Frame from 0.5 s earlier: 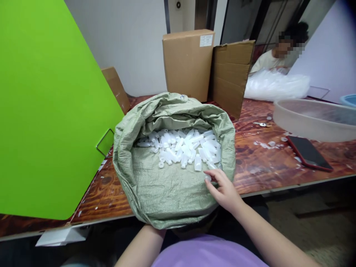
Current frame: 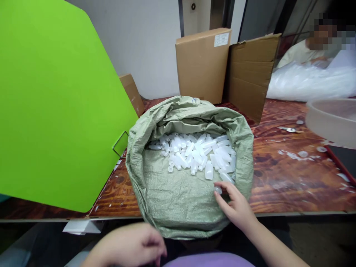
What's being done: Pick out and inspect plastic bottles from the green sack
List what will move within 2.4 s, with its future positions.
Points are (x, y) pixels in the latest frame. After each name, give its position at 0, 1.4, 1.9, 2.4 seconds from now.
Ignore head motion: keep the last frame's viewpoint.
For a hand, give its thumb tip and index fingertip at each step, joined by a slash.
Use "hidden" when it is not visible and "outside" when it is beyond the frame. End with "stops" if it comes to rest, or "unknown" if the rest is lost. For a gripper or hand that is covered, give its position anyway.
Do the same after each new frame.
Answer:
left hand: (166, 245)/(169, 252) (184, 166)/(189, 159) unknown

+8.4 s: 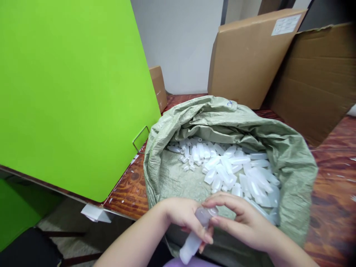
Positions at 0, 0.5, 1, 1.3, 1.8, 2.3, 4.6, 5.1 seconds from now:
translucent plastic bottle: (190, 247) (182, 239) (185, 235) (181, 242) (178, 243) (167, 244) hidden hidden
translucent plastic bottle: (202, 217) (198, 220) (199, 215) (195, 221) (201, 227) (198, 238) hidden hidden
small clear bottle cap: (212, 212) (212, 219) (213, 213) (208, 218) (211, 222) hidden hidden hidden
left hand: (221, 245)/(206, 249) (204, 247)/(200, 250) (207, 244)/(200, 240) (207, 254)/(199, 250) (206, 259)/(197, 250) (198, 262)/(193, 256) (185, 163)/(186, 162) unknown
right hand: (214, 222)/(205, 212) (222, 231)/(209, 230) (215, 222)/(210, 211) (212, 230)/(206, 218) (209, 220)/(208, 221) (205, 235)/(205, 225) (225, 221)/(221, 212) (225, 226)/(220, 217)

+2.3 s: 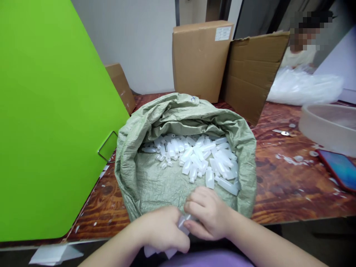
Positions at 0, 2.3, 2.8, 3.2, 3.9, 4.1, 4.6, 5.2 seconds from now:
translucent plastic bottle: hidden hidden hidden hidden (178, 155) (175, 156) (172, 159) (200, 194)
left hand: (183, 251)/(178, 248) (160, 162)/(162, 161) unknown
right hand: (185, 223)/(186, 214) (203, 204)/(199, 197) (204, 208)/(199, 202) (193, 200)/(191, 198) (205, 206)/(200, 199) (206, 205)/(198, 198) (207, 201)/(199, 195) (208, 194)/(205, 185)

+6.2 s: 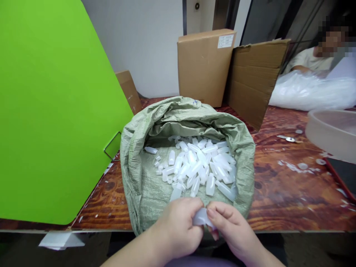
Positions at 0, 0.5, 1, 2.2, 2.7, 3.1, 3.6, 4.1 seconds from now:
small clear bottle cap: (198, 200) (198, 200) (198, 200) (187, 190) (193, 199) (192, 203) (190, 215) (187, 236)
translucent plastic bottle: (201, 217) (196, 227) (187, 203) (145, 204) (163, 206) (177, 214) (177, 221) (178, 240)
left hand: (201, 225)/(199, 226) (196, 220)/(193, 222) (197, 232)/(193, 226) (150, 201)/(145, 198) (158, 202)/(166, 200) (179, 224)/(182, 209) (187, 235)/(179, 228) (176, 242)/(186, 264)
right hand: (208, 213)/(212, 232) (200, 225)/(210, 256) (222, 222)/(228, 260) (188, 193)/(188, 193) (198, 202)/(193, 199) (196, 208)/(191, 198) (195, 221)/(190, 216) (196, 248)/(186, 244)

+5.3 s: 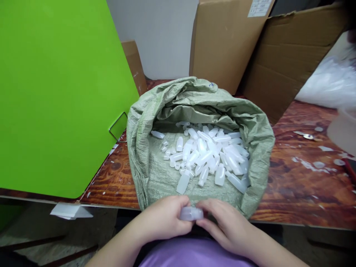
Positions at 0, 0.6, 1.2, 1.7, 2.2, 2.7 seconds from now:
small clear bottle cap: (199, 214) (194, 196) (190, 182) (184, 193) (178, 189) (184, 196)
translucent plastic bottle: (188, 214) (190, 219) (185, 185) (178, 193) (174, 196) (178, 203)
translucent plastic bottle: (184, 182) (184, 182) (185, 174) (181, 184) (188, 206) (184, 226)
small clear bottle cap: hidden hidden hidden (196, 170) (202, 205) (200, 223)
left hand: (190, 223)/(187, 220) (194, 224)/(196, 226) (185, 187)/(181, 180) (174, 196)/(181, 181) (189, 214)/(190, 209) (182, 225)/(187, 226)
right hand: (199, 220)/(196, 212) (194, 210)/(203, 221) (194, 174)/(191, 172) (195, 177)/(189, 167) (204, 212)/(199, 206) (216, 236)/(199, 230)

